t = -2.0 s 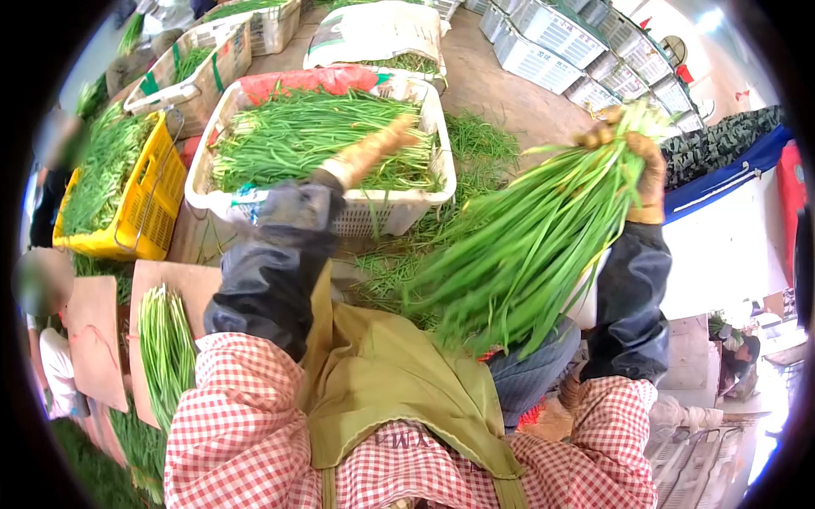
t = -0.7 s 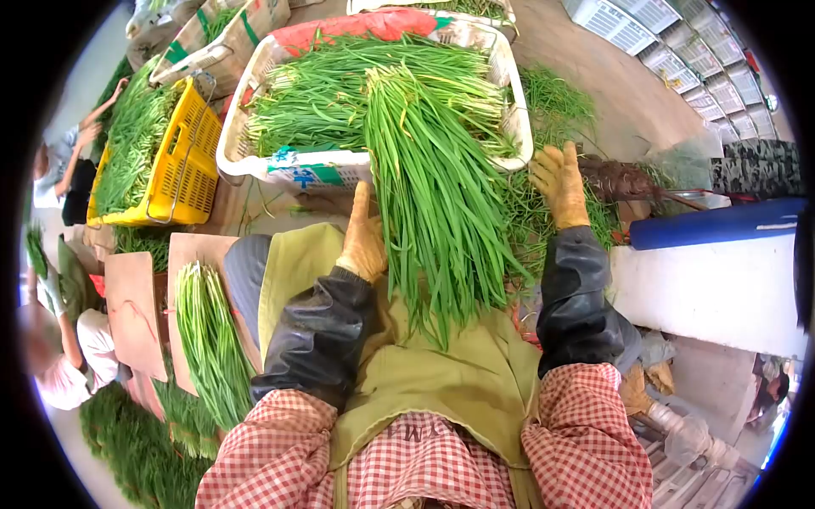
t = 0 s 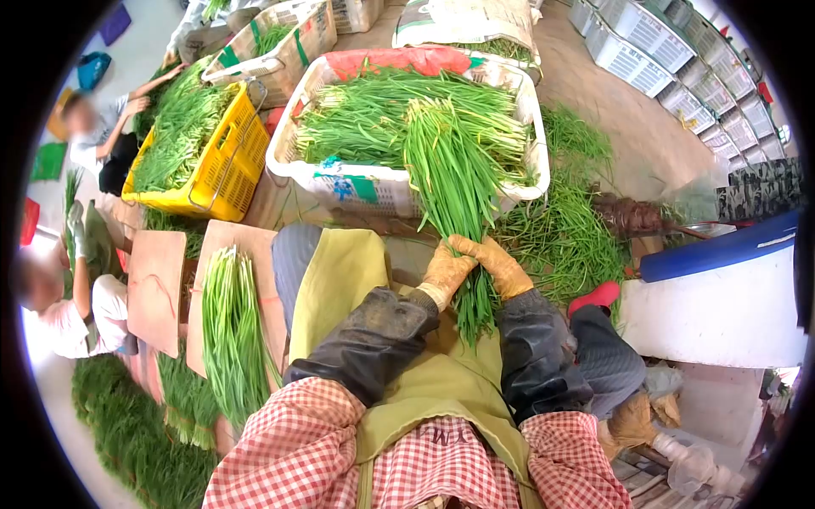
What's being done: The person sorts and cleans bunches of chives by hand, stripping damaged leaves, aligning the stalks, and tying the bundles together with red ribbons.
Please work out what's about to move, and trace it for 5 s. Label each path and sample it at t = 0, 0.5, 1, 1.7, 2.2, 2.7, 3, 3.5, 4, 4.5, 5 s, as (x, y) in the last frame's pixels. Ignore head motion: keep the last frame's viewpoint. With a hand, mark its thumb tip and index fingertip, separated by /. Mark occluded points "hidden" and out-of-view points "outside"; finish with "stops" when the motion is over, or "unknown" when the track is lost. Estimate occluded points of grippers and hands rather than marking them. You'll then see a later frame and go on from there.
bunch of green chives: (456, 197) (450, 191) (455, 199) (456, 209) (445, 190) (443, 172) (474, 141) (635, 190) (576, 250) (591, 246) (560, 257)
left hand: (480, 251)/(468, 235) (343, 239)/(303, 205) (217, 210)/(205, 207) (423, 204)/(454, 206) (452, 204)/(469, 210) (479, 226)/(484, 223) (447, 219)/(468, 211) (459, 224)/(454, 230) (460, 226)/(451, 226) (472, 233)/(463, 233) (495, 239)/(491, 257)
right hand: (459, 233)/(453, 227) (460, 247)/(458, 248) (471, 244)/(461, 248) (583, 219)/(559, 240) (450, 253)/(445, 229) (457, 254)/(461, 234) (531, 185)/(535, 184) (729, 186)/(723, 160) (609, 247)/(614, 250) (652, 227)/(651, 219) (610, 248)/(612, 249)

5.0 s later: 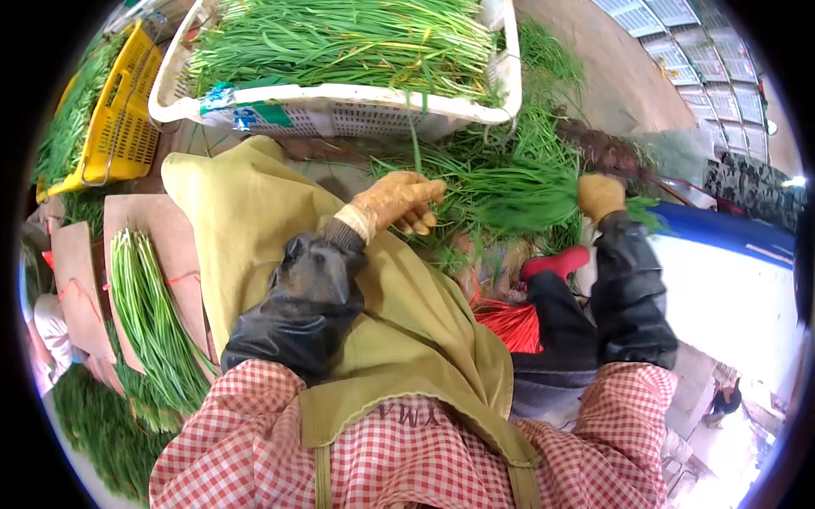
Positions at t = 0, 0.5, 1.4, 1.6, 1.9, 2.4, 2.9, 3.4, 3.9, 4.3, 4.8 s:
bunch of green chives: (522, 195) (542, 185) (472, 228) (472, 225) (470, 229) (490, 235) (534, 260) (537, 249) (621, 158) (499, 140) (313, 210)
left hand: (446, 185)/(438, 203) (529, 206)/(540, 235) (477, 236)/(479, 248) (480, 238)/(478, 248) (484, 248)/(479, 256) (489, 273)/(482, 277) (493, 309)/(510, 252) (530, 286)/(525, 190) (631, 41)/(666, 49) outside (139, 193)/(214, 90)
right hand: (585, 195)/(587, 196) (529, 247)/(539, 241) (538, 213)/(524, 220) (508, 217)/(476, 223) (479, 234)/(461, 223) (549, 235)/(511, 213) (562, 258)/(533, 230) (553, 250)/(518, 223) (566, 230)/(525, 212) (467, 220)/(467, 213) (442, 301)/(425, 302)

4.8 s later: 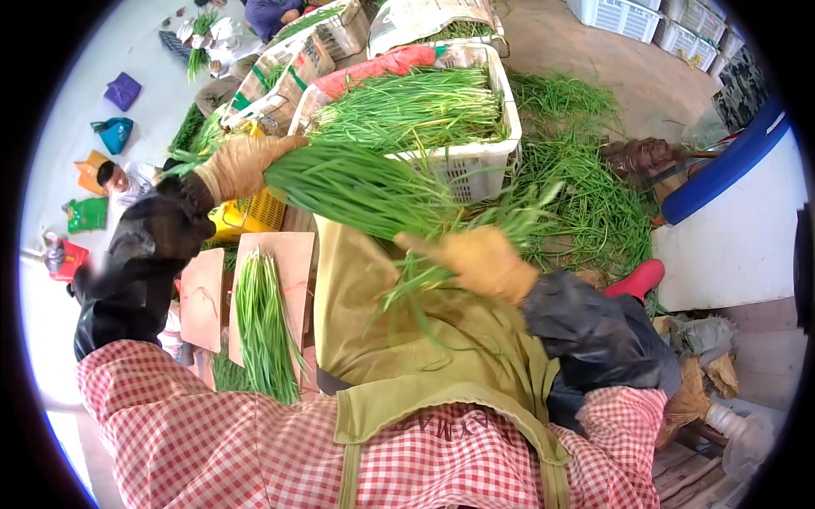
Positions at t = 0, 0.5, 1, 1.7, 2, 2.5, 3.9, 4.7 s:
bunch of green chives: (350, 188) (318, 236) (336, 242) (352, 205) (344, 200) (357, 202) (370, 239) (360, 239)
left hand: (276, 170)/(304, 136) (237, 259)/(255, 221) (251, 281)/(269, 241) (307, 293)/(311, 268) (303, 299)/(311, 280) (281, 295)/(298, 276) (312, 308)/(319, 289) (307, 309)/(316, 306)
right hand: (447, 257)/(409, 231) (543, 228)/(548, 221) (444, 195)/(456, 191) (485, 209)/(470, 223) (567, 185)/(558, 187) (512, 192)/(505, 198) (567, 166)/(562, 173) (539, 164)/(538, 168)

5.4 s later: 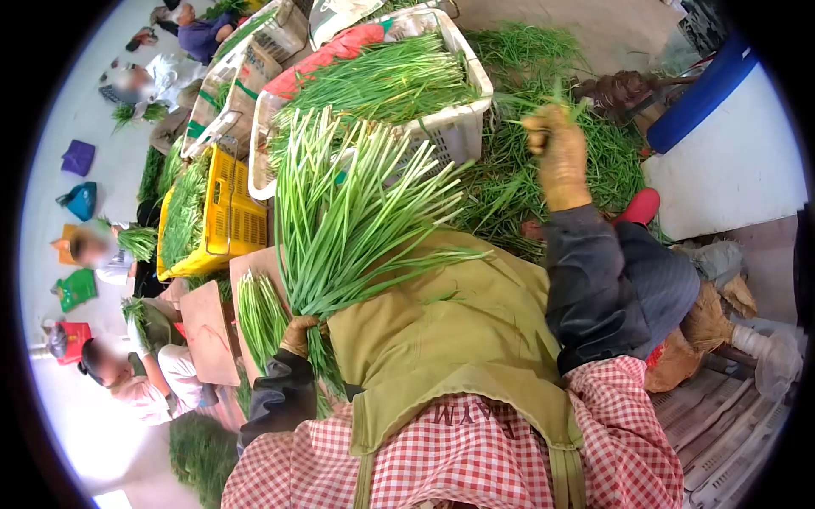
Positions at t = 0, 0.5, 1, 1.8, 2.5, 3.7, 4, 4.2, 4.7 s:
bunch of green chives: (346, 229) (355, 231) (358, 226) (362, 237) (363, 153) (333, 261) stops
left hand: (312, 319)/(323, 315) (313, 327)/(319, 316) (313, 318)/(321, 313) (333, 311)/(330, 285) (254, 193)/(286, 126) (308, 340)/(292, 294) (310, 343)/(295, 293) (310, 342)/(292, 297) (299, 330)/(295, 293)
right hand: (534, 103)/(527, 115) (523, 172)/(525, 176) (539, 157)/(542, 151) (378, 186)/(397, 163) (515, 159)/(500, 161) (493, 125)/(499, 112) (389, 161)/(400, 158) (493, 108)/(494, 101) (419, 146)/(417, 151)

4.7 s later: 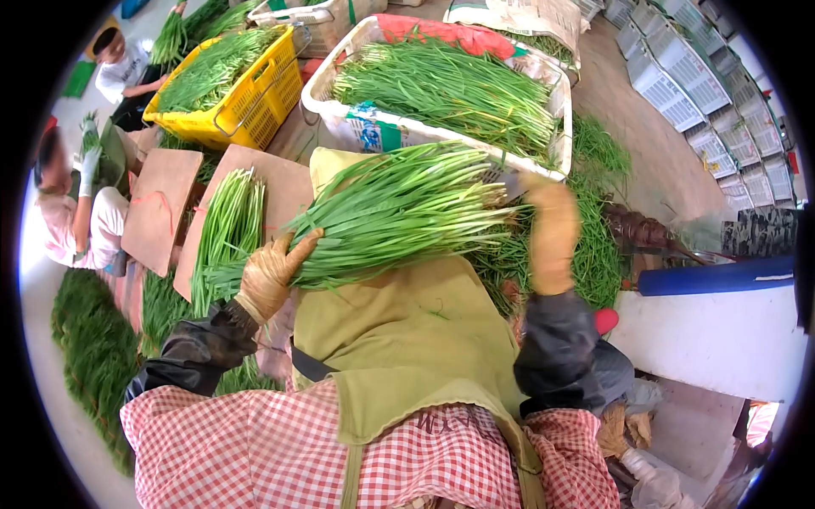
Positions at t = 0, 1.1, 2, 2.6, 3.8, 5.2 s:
bunch of green chives: (379, 219) (384, 207) (390, 187) (371, 190) (388, 183) (386, 203)
left hand: (292, 267)/(321, 230) (313, 269)/(322, 241) (302, 265)/(314, 258) (292, 265)/(300, 266) (296, 265)/(308, 267) (321, 284)/(327, 256)
right hand: (540, 194)/(531, 195) (542, 201)/(533, 200) (579, 195)/(575, 203) (539, 254)/(530, 263) (520, 159)/(517, 161) (445, 184)/(464, 166)

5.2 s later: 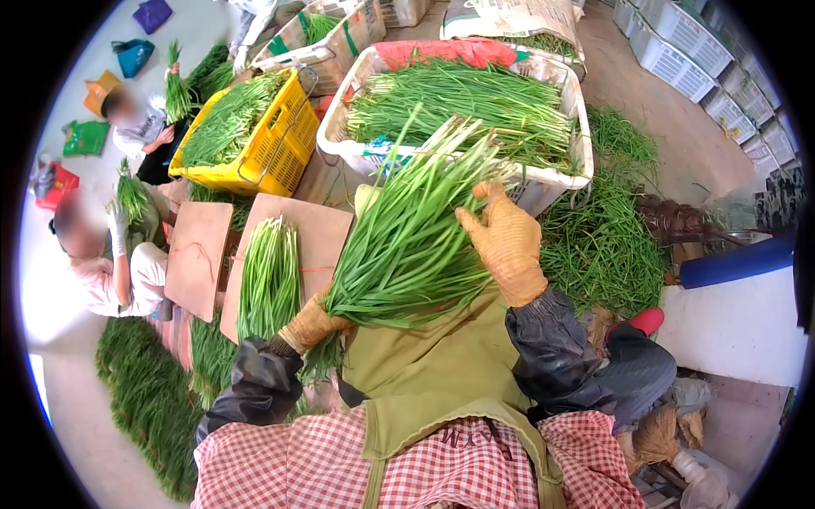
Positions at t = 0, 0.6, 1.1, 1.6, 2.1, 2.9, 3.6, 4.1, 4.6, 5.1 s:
bunch of green chives: (407, 242) (415, 246) (430, 255) (417, 255) (426, 265) (427, 246) (542, 199) (439, 257) (442, 262) (430, 266)
left hand: (356, 324)/(360, 297) (364, 318)/(350, 279) (355, 327)/(362, 295) (360, 316)/(356, 279) (364, 320)/(355, 277) (347, 265)/(362, 227) (416, 222)/(405, 233) (358, 318)/(360, 328) (354, 319)/(358, 328) (348, 325)/(350, 328)
right hand: (461, 216)/(478, 194) (455, 224)/(468, 193) (508, 235)/(494, 238) (616, 230)/(612, 223) (487, 231)/(495, 223) (591, 227)/(583, 222) (564, 248)/(545, 247) (611, 276)/(598, 288) (607, 214)/(610, 206) (596, 184)/(596, 190)

